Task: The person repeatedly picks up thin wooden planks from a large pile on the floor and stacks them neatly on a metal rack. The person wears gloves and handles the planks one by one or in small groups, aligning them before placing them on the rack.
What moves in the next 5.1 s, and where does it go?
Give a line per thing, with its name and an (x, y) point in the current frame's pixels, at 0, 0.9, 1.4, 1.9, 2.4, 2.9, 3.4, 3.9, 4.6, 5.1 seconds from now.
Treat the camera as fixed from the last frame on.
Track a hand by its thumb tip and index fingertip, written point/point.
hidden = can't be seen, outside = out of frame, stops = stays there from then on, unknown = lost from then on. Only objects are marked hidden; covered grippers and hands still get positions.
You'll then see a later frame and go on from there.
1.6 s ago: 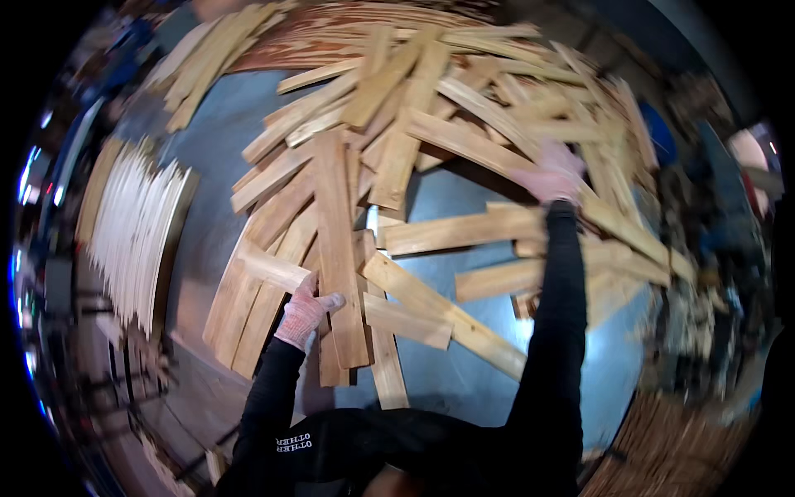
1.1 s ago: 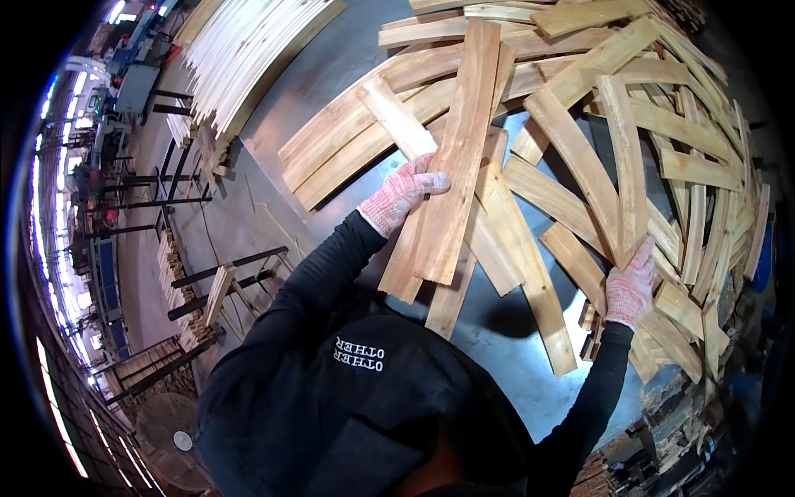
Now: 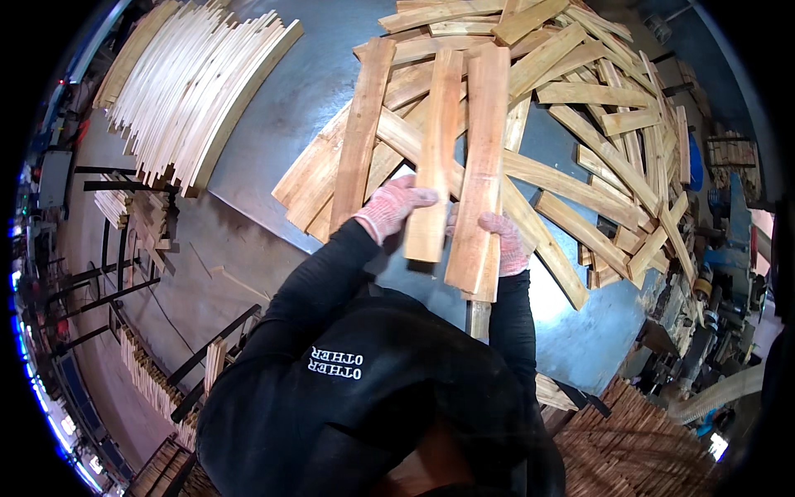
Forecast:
reddish-brown wooden plank: (363, 130) (363, 130) (363, 130) (363, 130) (363, 130) (363, 130) (373, 124) (446, 65) stops
pair of pale wooden planks: (482, 168) (398, 131) (305, 92) (301, 117) (285, 112) (245, 99) (245, 99) (291, 84) (282, 102) (282, 102)
tan wooden plank: hidden hidden hidden hidden (341, 123) (315, 87) (200, 87) (190, 102) stops
wide pale wooden plank: (410, 139) (456, 190) (460, 175) (465, 184) (465, 184) (465, 184) (465, 184) (465, 184) (479, 153) outside
knotty yellow wooden plank: (543, 242) (543, 242) (543, 242) (543, 242) (543, 242) (543, 242) (543, 242) (543, 242) (543, 242) (497, 232)
left hand: (433, 193)/(434, 187) (397, 205)/(383, 178) (283, 168)/(261, 150) (288, 157)/(300, 151) (277, 168)/(283, 147) (248, 134)/(221, 100) (186, 118)/(176, 115) (266, 172)/(247, 136) (453, 241)/(453, 224) outside
right hand: (482, 221)/(465, 196) (487, 250)/(510, 211) (483, 257)/(518, 224) (282, 187)/(314, 161) (353, 164)/(326, 170) (344, 176)/(357, 161) (345, 180)/(386, 145) (316, 147)/(336, 134) (501, 203)/(524, 174) (500, 272)/(524, 244)

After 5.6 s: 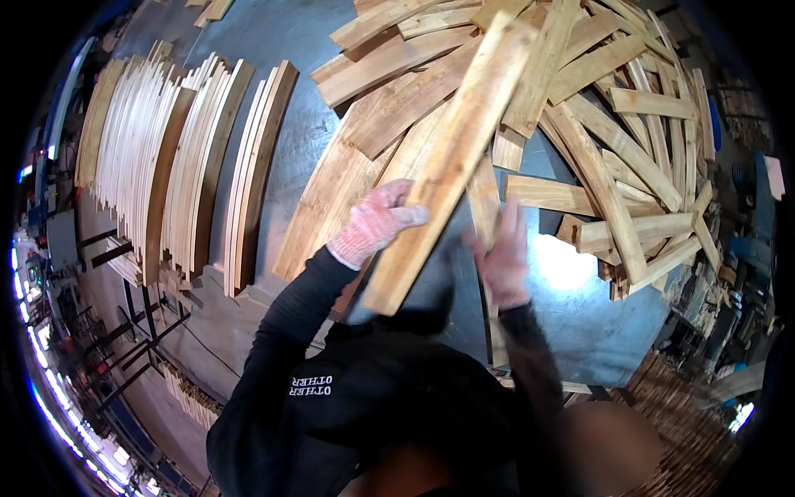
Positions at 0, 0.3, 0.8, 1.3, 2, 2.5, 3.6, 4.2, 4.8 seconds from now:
knotty yellow wooden plank: (450, 162) (378, 189) (259, 159) hidden hidden hidden hidden hidden hidden
light wooden plank: (487, 236) (494, 261) (309, 179) (297, 164) hidden hidden hidden hidden hidden
golden wooden plank: (379, 209) (379, 209) (379, 209) (391, 226) (230, 175) outside hidden hidden hidden
light wooden plank: hidden hidden (343, 206) (343, 206) (343, 206) (349, 210) (330, 202) (287, 203) hidden
long tan wooden plank: hidden hidden hidden hidden hidden hidden (475, 296) (421, 272) (421, 272)
rough yellow wooden plank: hidden hidden hidden hidden hidden hidden hidden (390, 190) (324, 99)
left hand: (420, 212)/(417, 191) (375, 227)/(369, 213) (250, 210)/(225, 194) (264, 231)/(230, 196) (237, 265)/(278, 227) (195, 49)/(188, 41) (315, 275)/(318, 254) (282, 294)/(267, 280) (276, 236)/(288, 232)
right hand: (476, 235)/(506, 204) (492, 325)/(520, 298) (280, 204)/(296, 183) (384, 217)/(408, 209) (345, 205)/(384, 185) (322, 211)/(386, 186) (499, 300)/(480, 246) (360, 218)/(327, 213) (349, 170)/(377, 142)

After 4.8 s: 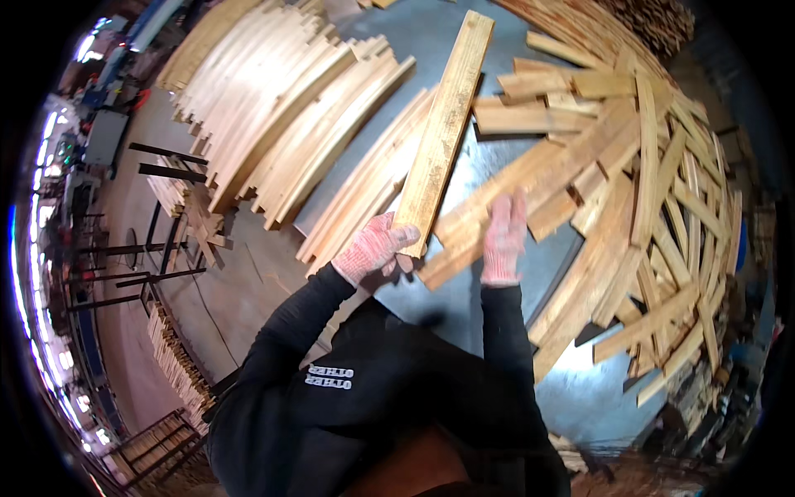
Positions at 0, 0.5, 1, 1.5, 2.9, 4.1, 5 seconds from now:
rough yellow wooden plank: (445, 130) outside outside outside hidden hidden hidden
tan wooden plank: hidden (428, 82) (304, 97) (326, 124) hidden hidden hidden
golden wooden plank: hidden hidden hidden hidden (478, 197) (399, 264) hidden
tan wooden plank: hidden hidden hidden hidden (496, 224) (511, 257) (489, 159)
left hand: (416, 230)/(419, 232) (385, 142)/(372, 89) (280, 139)/(273, 115) (283, 140)/(274, 130) (366, 240)/(344, 188) (367, 329)/(379, 312) (419, 102)/(435, 40)
right hand: (496, 201)/(515, 188) (444, 171)/(452, 157) (481, 50)/(494, 38) outside (407, 253)/(457, 236) (489, 353)/(477, 317) (495, 290)/(496, 253)

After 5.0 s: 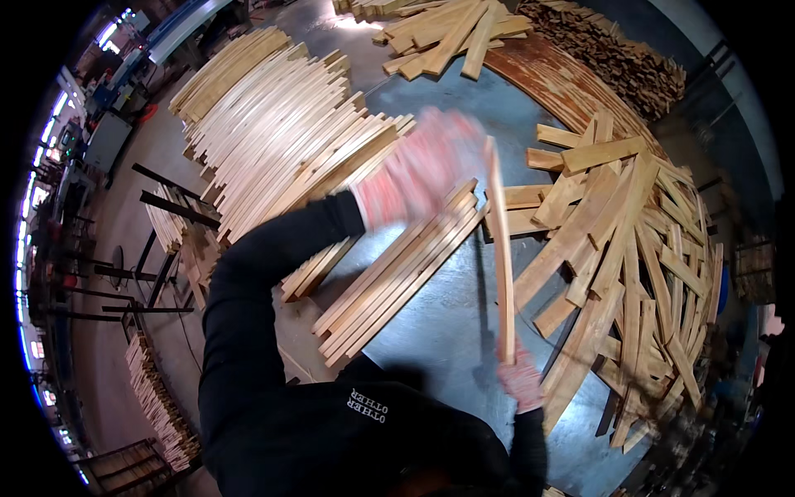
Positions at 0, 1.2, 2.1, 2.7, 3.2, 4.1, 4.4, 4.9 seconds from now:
tan wooden plank: (501, 248) (428, 254) hidden hidden hidden hidden hidden hidden
golden wooden plank: hidden (566, 376) (583, 330) (443, 260) (443, 260) hidden hidden hidden
orange-brown wooden plank: hidden hidden (589, 299) (488, 288) (470, 96) hidden hidden hidden
small bundle of pale planks: (397, 267) (397, 267) (397, 267) (397, 267) (397, 267) (403, 255) (485, 144) (417, 259)
left hand: (457, 204)/(483, 146) (482, 252)/(494, 213) (537, 362)/(541, 357) (410, 319)/(382, 265) (436, 165)/(432, 150) (415, 244)/(398, 215) (476, 166)/(458, 109) (403, 280)/(390, 254)
right hand: (500, 367)/(502, 335) (528, 366)/(539, 353) (584, 326)/(587, 312) (473, 299)/(475, 292) (503, 310)/(517, 297) (425, 237)/(454, 223) (525, 169)/(522, 152) (415, 282)/(446, 260)

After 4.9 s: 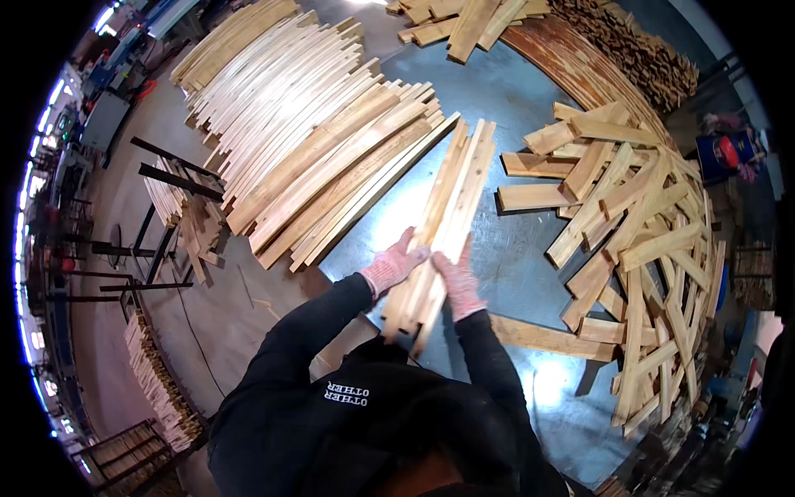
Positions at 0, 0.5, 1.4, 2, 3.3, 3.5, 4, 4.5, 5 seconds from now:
small bundle of pale planks: (441, 230) (405, 220) (400, 218) (419, 230) (423, 228) (423, 228) hidden hidden hidden
bunch of tan planks: (329, 162) (329, 163) (331, 161) (286, 300) (273, 184) (191, 216) (147, 227) hidden hidden
left hand: (425, 251)/(411, 224) (330, 212)/(322, 172) (312, 197)/(298, 173) (302, 326)/(306, 309) (257, 177)/(262, 172) (183, 211)/(184, 211) (154, 228)/(145, 236) (170, 205)/(170, 203) (230, 186)/(244, 184)
right hand: (438, 253)/(467, 234) (392, 243)/(429, 226) (437, 210)/(451, 197) (434, 151)/(451, 130) (440, 252)/(447, 241) (423, 225)/(426, 211) (220, 189)/(229, 179) (216, 216)/(225, 208) (419, 265)/(442, 268)

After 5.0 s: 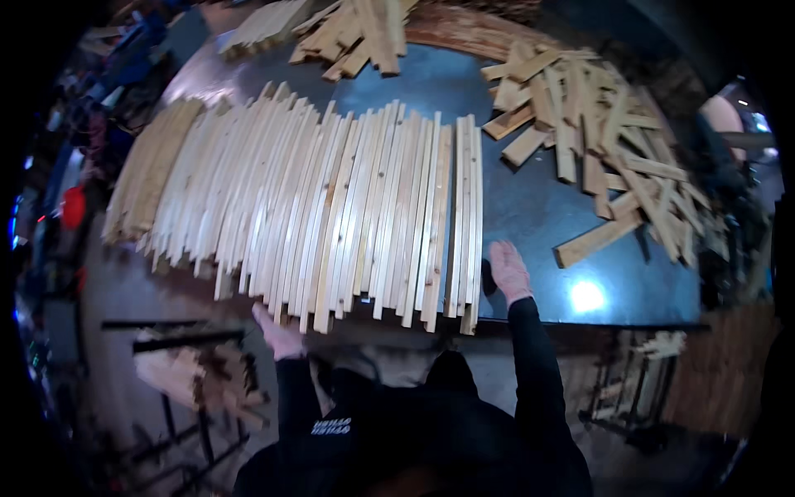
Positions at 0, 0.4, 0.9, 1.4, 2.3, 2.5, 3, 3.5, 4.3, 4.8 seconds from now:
wide bundle of pale planks: (391, 217) (414, 218) (418, 234) (330, 179) (222, 180) (239, 163) (271, 131) stops
long tan wooden plank: hidden hidden hidden hidden hidden hidden hidden (525, 152) (596, 190) (599, 198)
left hand: (257, 307)/(265, 299) (316, 301)/(308, 291) (350, 268)/(343, 256) (248, 236)/(252, 222) (169, 201)/(171, 208) (175, 200)/(172, 201) (426, 95)/(409, 83) (515, 94)/(487, 77) (580, 201)/(577, 162) (603, 252)/(579, 231)
right hand: (488, 249)/(500, 241) (506, 227)/(506, 208) (522, 240)/(510, 227) (459, 198)/(456, 188) (250, 196)/(284, 182) (265, 214)/(275, 205) (531, 117)/(536, 108) (611, 253)/(634, 258) (618, 280)/(621, 261) (647, 191)/(648, 169)

